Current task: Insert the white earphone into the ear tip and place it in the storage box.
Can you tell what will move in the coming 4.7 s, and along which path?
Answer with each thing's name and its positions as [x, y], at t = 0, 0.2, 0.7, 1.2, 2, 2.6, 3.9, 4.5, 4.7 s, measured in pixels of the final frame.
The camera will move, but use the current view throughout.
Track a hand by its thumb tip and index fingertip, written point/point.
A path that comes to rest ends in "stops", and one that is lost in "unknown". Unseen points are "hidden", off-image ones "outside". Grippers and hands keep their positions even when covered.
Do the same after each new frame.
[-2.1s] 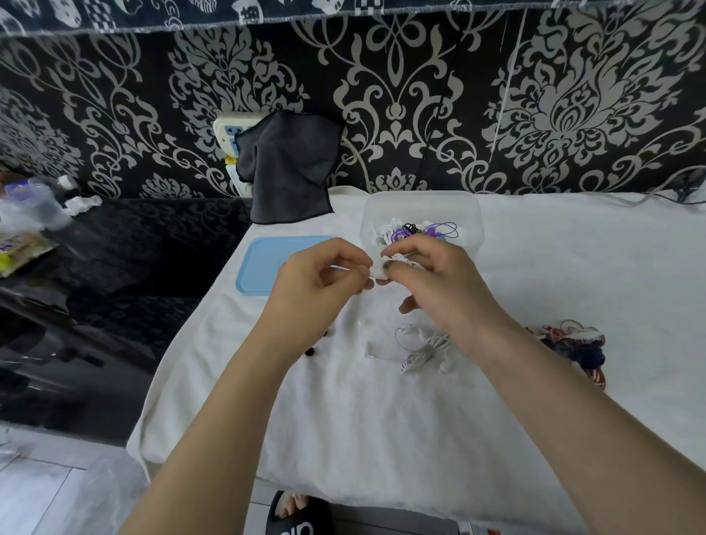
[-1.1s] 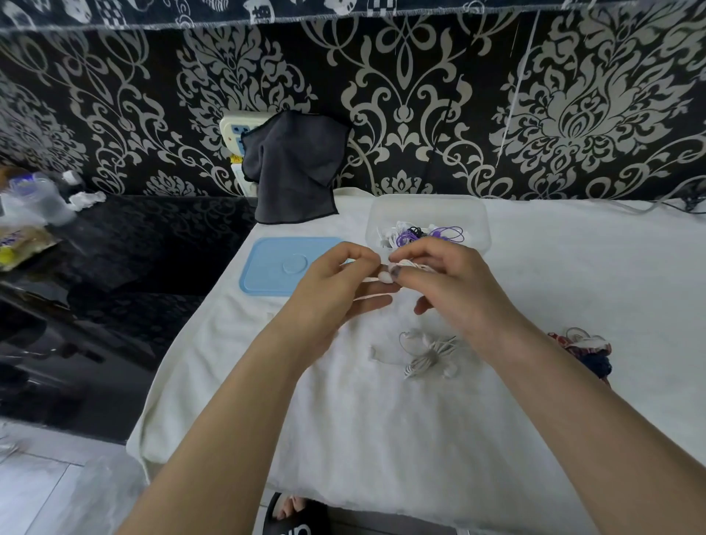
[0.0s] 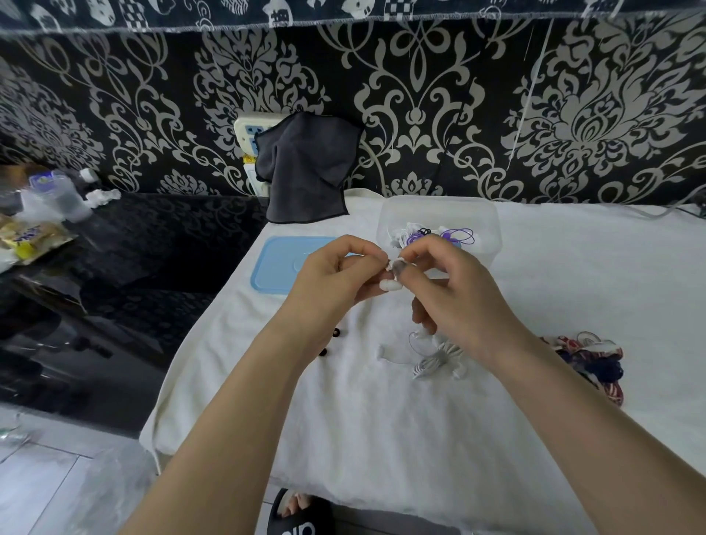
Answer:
white earphones with coiled cord: [395, 278] [404, 274] [412, 276] [406, 275] [425, 285] [433, 291] [429, 291] [439, 195] [441, 204]
small white ear tip: hidden [383, 254] [389, 256] [392, 261] [394, 263] [396, 262] [398, 257] hidden hidden
left hand: [378, 262]/[382, 264] [376, 261]/[384, 259] [382, 266]/[386, 261] [388, 275]/[385, 266] [389, 272]/[387, 265] [390, 273]/[388, 261] [395, 262]/[400, 257] [396, 260]/[399, 252] [402, 271]/[407, 263]
right hand: [400, 262]/[402, 268] [409, 253]/[408, 263] [412, 255]/[403, 253] [408, 255]/[400, 253] [407, 254]/[402, 260] [402, 256]/[400, 261] [399, 260]/[397, 264] [449, 195]/[446, 182] [444, 227]/[445, 226]

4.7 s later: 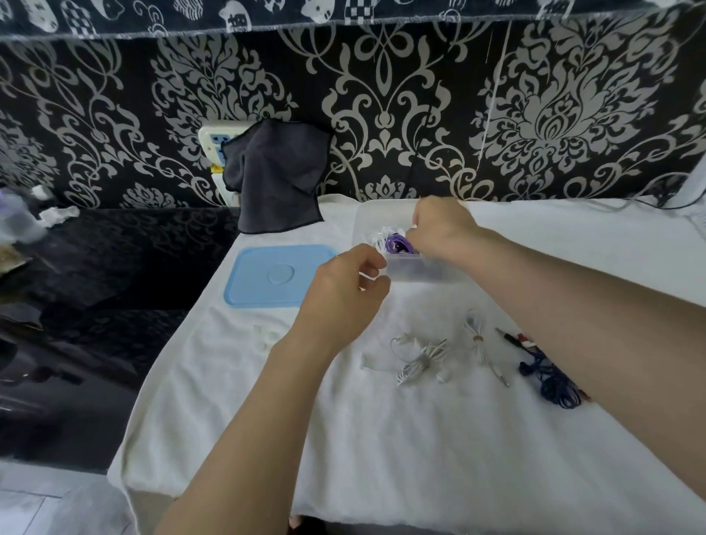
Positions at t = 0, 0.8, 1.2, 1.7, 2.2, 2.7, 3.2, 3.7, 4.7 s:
white earphones with coiled cord: [415, 207] [423, 239] stops
white earphones tied with a yellow band: [478, 338] [486, 359] [455, 309] [428, 298] [386, 370] [355, 375] [370, 363] [370, 355] [377, 346]
small white ear tip: hidden [303, 338] [303, 338] [303, 338] [303, 338] [303, 338] [303, 338] [301, 338] [333, 306]
left hand: [380, 277]/[384, 268] [408, 359]/[414, 335] [470, 349]/[464, 321] [407, 318]/[412, 335] [342, 357]/[349, 367] [323, 340]/[328, 343] [264, 329]/[280, 326] [296, 343]/[297, 341] [334, 318]/[332, 306]
right hand: [420, 230]/[421, 228] [483, 339]/[466, 328] [456, 286]/[449, 265] [434, 276]/[433, 264] [378, 354]/[370, 324] [335, 342]/[333, 331] [345, 320]/[333, 316] [333, 314]/[328, 320] [348, 296]/[345, 299]

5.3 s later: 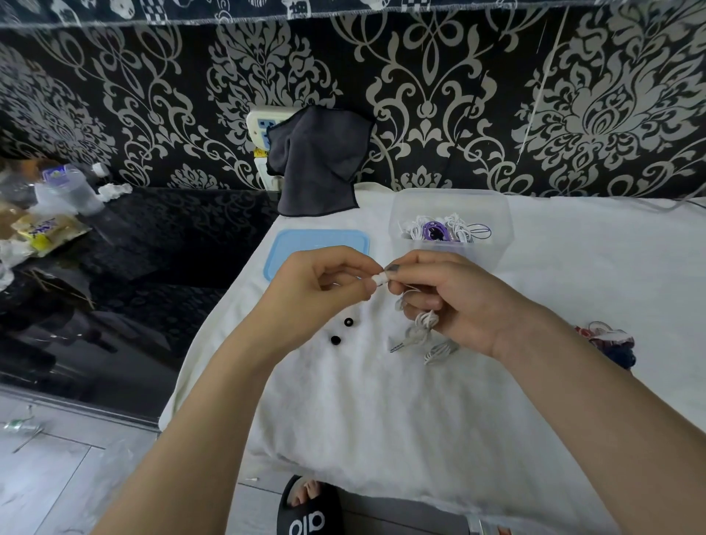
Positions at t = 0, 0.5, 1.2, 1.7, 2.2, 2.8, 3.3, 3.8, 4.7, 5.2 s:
white earphones tied with a yellow band: [421, 320] [424, 323] [428, 311] [417, 320] [411, 320] [405, 325] [412, 321] [420, 319] [421, 321] [432, 320]
small white ear tip: hidden hidden hidden hidden [311, 313] [335, 298] [359, 283] [370, 277] [375, 273] [386, 273]
left hand: [370, 285]/[379, 275] [372, 284]/[379, 279] [394, 298]/[400, 289] [374, 273]/[373, 275] [297, 291]/[311, 287] [292, 308]/[300, 308] [354, 283]/[346, 279] [366, 287]/[361, 279] [368, 281]/[376, 268] [376, 283]/[382, 274]
right hand: [389, 278]/[386, 279] [389, 275]/[395, 277] [403, 255]/[403, 259] [389, 274]/[383, 271] [381, 276]/[373, 271] [374, 281]/[367, 273] [380, 274]/[371, 266] [386, 270]/[379, 264] [388, 275]/[379, 269] [396, 280]/[385, 269]

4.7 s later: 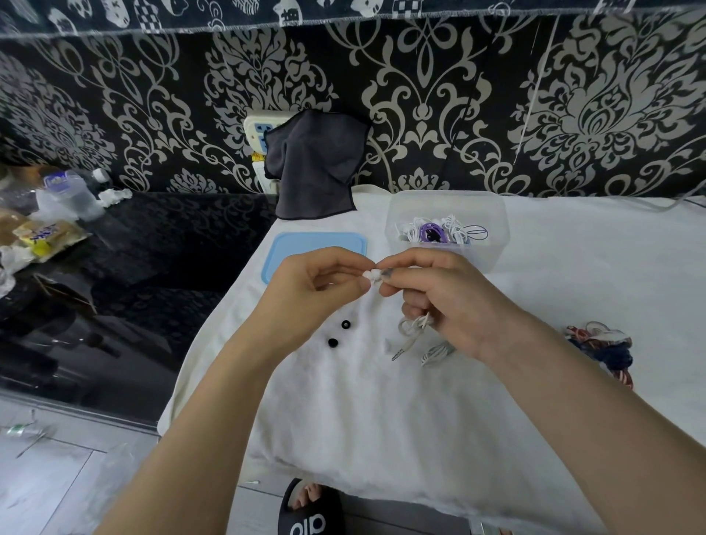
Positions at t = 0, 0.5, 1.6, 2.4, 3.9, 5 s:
white earphones tied with a yellow band: [416, 323] [427, 323] [436, 323] [431, 325] [430, 319] [415, 232]
small white ear tip: [370, 276] [380, 276] [389, 274] [392, 267] [402, 255] hidden
left hand: [364, 284]/[371, 271] [371, 286]/[377, 277] [384, 285]/[386, 276] [383, 275]/[390, 269] [406, 264]/[400, 257] [385, 255]/[382, 251]
right hand: [383, 278]/[374, 272] [391, 282]/[380, 272] [397, 279]/[384, 270] [400, 272]/[395, 264] [404, 263]/[390, 252] [419, 194]/[388, 193]

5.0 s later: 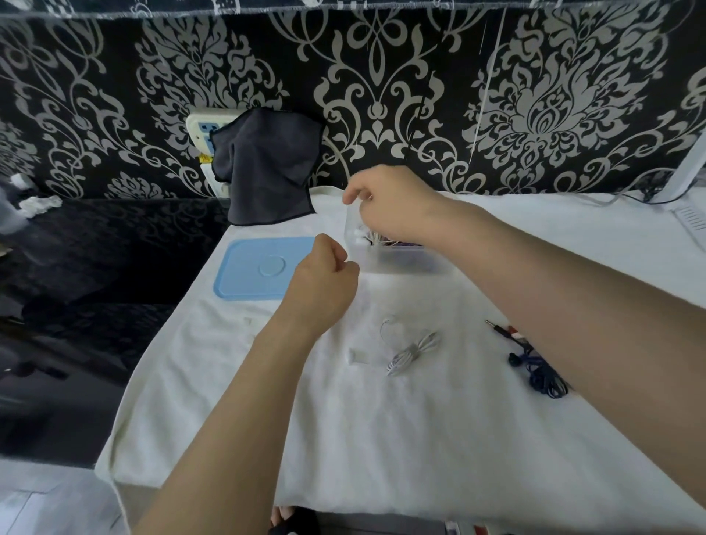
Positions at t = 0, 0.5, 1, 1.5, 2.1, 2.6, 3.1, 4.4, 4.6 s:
white earphones tied with a yellow band: [375, 236] [406, 239] stops
grey-white bundled earphones: [410, 352] [386, 365] [387, 381] [373, 336] [395, 341] [389, 344] [383, 348] [385, 321] [350, 287]
small white ear tip: hidden hidden hidden hidden hidden hidden [290, 312] [341, 287] [340, 287]
left hand: [344, 262]/[342, 257] [349, 355]/[354, 342] [348, 360]/[349, 352] [336, 310]/[359, 312] [345, 282]/[342, 317] [260, 292]/[274, 302] [286, 316]/[288, 311] [340, 292]/[339, 288] [342, 293]/[342, 285]
right hand: [376, 198]/[344, 197] [388, 351]/[386, 332] [377, 352]/[375, 351] [366, 318]/[349, 314] [348, 300]/[349, 298] [348, 294]/[342, 288] [341, 298]/[331, 293] [355, 280]/[346, 275] [357, 278]/[350, 274]

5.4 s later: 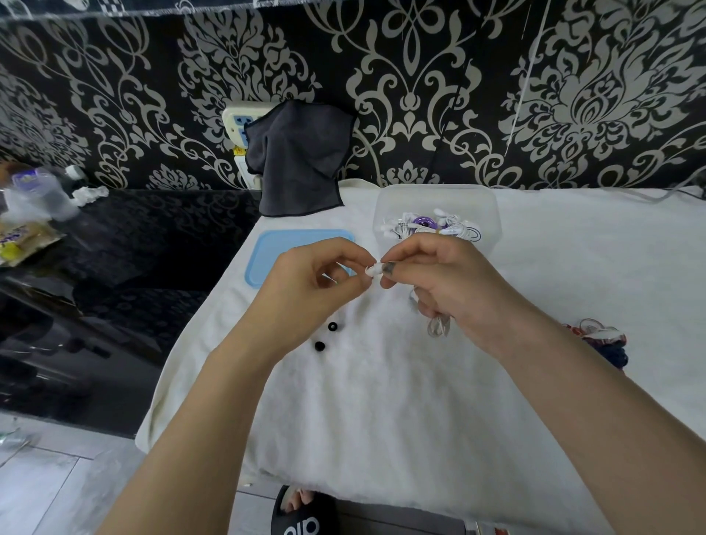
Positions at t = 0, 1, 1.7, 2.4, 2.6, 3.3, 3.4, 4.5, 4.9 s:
grey-white bundled earphones: [434, 317] [432, 322] [429, 323] [420, 324] [418, 323] [408, 315] [408, 317] [425, 325] [428, 325]
small white ear tip: [371, 271] [376, 270] [381, 258] [382, 252] [382, 251] hidden hidden hidden hidden
left hand: [369, 276]/[375, 271] [374, 279]/[375, 271] [372, 258]/[376, 260] [354, 248]/[373, 253] [355, 261]/[370, 259] [370, 282]/[361, 274] [366, 282]/[361, 272] [353, 288]/[353, 281] [368, 283]/[361, 277]
right hand: [388, 269]/[386, 268] [386, 272]/[384, 270] [391, 264]/[388, 261] [392, 261]/[380, 254] [393, 260]/[387, 253] [388, 261]/[372, 253] [376, 260]/[370, 270] [377, 263]/[381, 281] [380, 263]/[384, 278]

